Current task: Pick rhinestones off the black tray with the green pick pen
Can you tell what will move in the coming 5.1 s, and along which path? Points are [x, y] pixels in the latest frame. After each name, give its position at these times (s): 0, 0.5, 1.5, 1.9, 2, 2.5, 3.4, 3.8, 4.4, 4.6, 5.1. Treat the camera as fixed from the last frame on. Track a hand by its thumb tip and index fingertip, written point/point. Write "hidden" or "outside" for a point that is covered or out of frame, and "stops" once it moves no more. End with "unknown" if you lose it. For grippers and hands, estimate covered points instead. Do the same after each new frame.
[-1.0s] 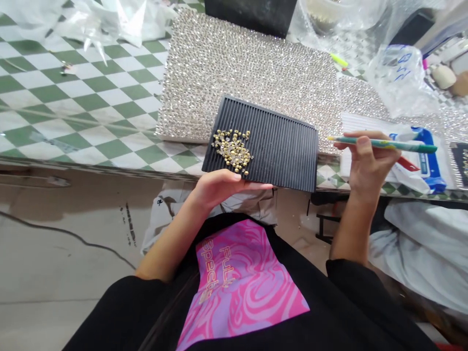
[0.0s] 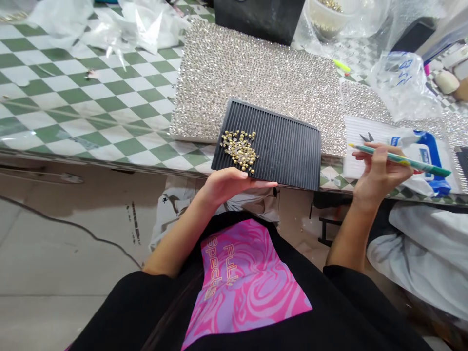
green pick pen: [399, 159] [300, 108] [312, 111] [404, 152] [394, 160] [391, 160] [299, 113] [307, 110] [313, 109] [366, 117] [395, 165]
left hand: [248, 175]/[249, 177] [248, 178]/[268, 167] [248, 178]/[269, 170] [245, 177]/[255, 168] [244, 177]/[243, 174] [244, 177]/[240, 177] [250, 179]/[270, 170] [250, 178]/[267, 171] [250, 178]/[260, 175] [249, 177]/[261, 173] [248, 174]/[241, 179]
right hand: [375, 145]/[369, 148] [260, 122]/[264, 125] [272, 119]/[273, 127] [373, 143]/[372, 144] [372, 152]/[370, 153] [369, 151]/[366, 154] [266, 120]/[265, 126] [274, 117]/[271, 125] [276, 113]/[275, 122] [347, 113]/[342, 118] [375, 154]/[369, 156]

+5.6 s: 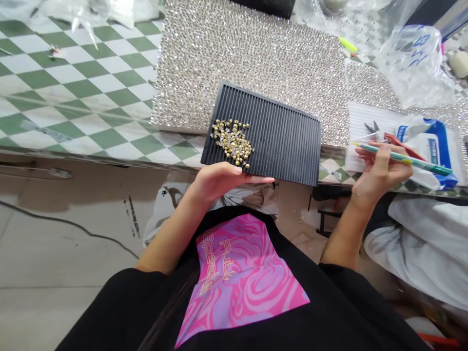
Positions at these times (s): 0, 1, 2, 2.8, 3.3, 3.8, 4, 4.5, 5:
green pick pen: [402, 158] [306, 101] [384, 124] [399, 160] [393, 135] [302, 102] [297, 104] [310, 102] [300, 106]
left hand: [240, 171]/[236, 174] [244, 173]/[270, 156] [243, 173]/[250, 171] [241, 175]/[235, 174] [243, 169]/[251, 172] [245, 172]/[267, 159] stops
right hand: [380, 143]/[375, 147] [266, 107]/[264, 117] [366, 116]/[355, 120] [377, 148]/[370, 150] [367, 123]/[356, 128] [262, 110]/[259, 118] [257, 111]/[256, 122] [268, 107]/[261, 122] [257, 114]/[256, 125]

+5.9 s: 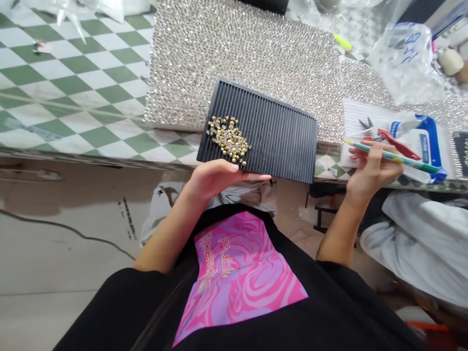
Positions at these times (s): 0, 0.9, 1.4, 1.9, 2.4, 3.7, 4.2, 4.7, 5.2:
green pick pen: [393, 156] [361, 112] [290, 95] [286, 97] [287, 99] [407, 135] [396, 148] [401, 146] [306, 95]
left hand: [238, 169]/[232, 170] [240, 168]/[254, 167] [238, 171]/[263, 153] [239, 171]/[263, 156] [240, 172]/[263, 154] [238, 170]/[244, 172] [240, 171]/[243, 170] [239, 170]/[244, 173] [241, 171]/[262, 157]
right hand: [376, 144]/[366, 145] [321, 108]/[311, 110] [243, 114]/[251, 123] [246, 113]/[245, 118] [244, 115]/[246, 124] [393, 129]/[384, 133] [371, 139]/[361, 139] [374, 139]/[369, 142] [262, 113]/[257, 118]

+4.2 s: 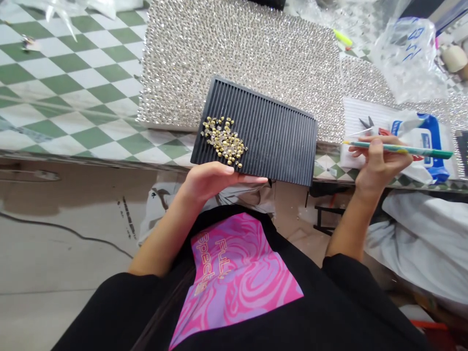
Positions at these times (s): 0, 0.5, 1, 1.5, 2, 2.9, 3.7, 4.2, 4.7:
green pick pen: [398, 148] [403, 147] [303, 95] [279, 94] [284, 90] [400, 138] [396, 140] [403, 131] [397, 144]
left hand: [236, 173]/[240, 171] [236, 172]/[241, 174] [238, 173]/[259, 159] [237, 173]/[259, 156] [238, 172]/[256, 161] [234, 171]/[247, 169] [236, 165]/[249, 172] [234, 172]/[247, 171] [235, 171]/[251, 168]
right hand: [372, 139]/[362, 139] [375, 140]/[370, 142] [258, 114]/[253, 119] [232, 116]/[241, 127] [239, 108]/[242, 126] [379, 133]/[379, 137] [362, 136]/[359, 143] [369, 131]/[378, 135] [369, 140]/[372, 143]

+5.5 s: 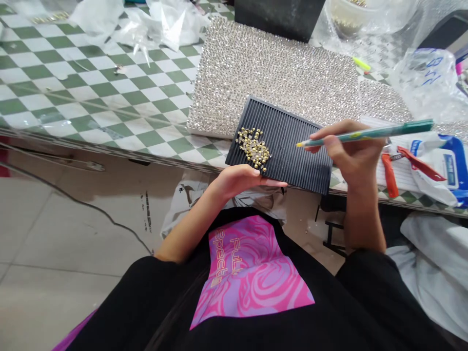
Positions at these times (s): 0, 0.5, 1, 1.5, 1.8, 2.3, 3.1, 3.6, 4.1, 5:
green pick pen: [364, 134] [323, 137] [328, 133] [380, 127] [422, 148] [410, 150] [330, 137] [323, 137] [352, 133] [393, 164]
left hand: [260, 175]/[279, 170] [261, 176]/[281, 163] [261, 175]/[280, 162] [260, 176]/[272, 173] [260, 175]/[274, 174] [259, 173]/[269, 176] [260, 175]/[286, 165] [261, 175]/[283, 165] [261, 176]/[281, 170] [258, 172]/[254, 174]
right hand: [321, 137]/[313, 140] [287, 146]/[281, 154] [289, 143]/[285, 152] [341, 130]/[332, 136] [385, 145]/[383, 153] [375, 149]/[375, 154] [290, 142]/[285, 149] [283, 144]/[282, 152] [311, 135]/[303, 141] [372, 153]/[364, 155]

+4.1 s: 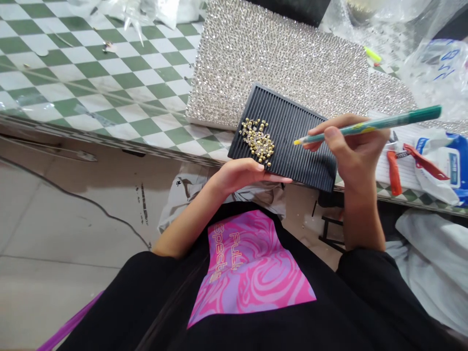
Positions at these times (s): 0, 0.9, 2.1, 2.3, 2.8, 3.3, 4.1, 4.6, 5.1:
green pick pen: [367, 127] [400, 162] [381, 142] [340, 137] [334, 137] [343, 134] [412, 152] [407, 153] [371, 135]
left hand: [264, 171]/[286, 165] [261, 166]/[257, 169] [264, 170]/[281, 163] [265, 171]/[285, 159] [265, 170]/[284, 158] [267, 169]/[284, 158] [259, 167]/[270, 168] [262, 166]/[268, 168] [264, 169]/[283, 165]
right hand: [322, 128]/[312, 135] [379, 150]/[370, 151] [341, 138]/[331, 140] [298, 143]/[289, 147] [288, 144]/[287, 148] [297, 138]/[293, 143] [382, 145]/[384, 149] [376, 146]/[371, 150] [323, 134]/[315, 137]

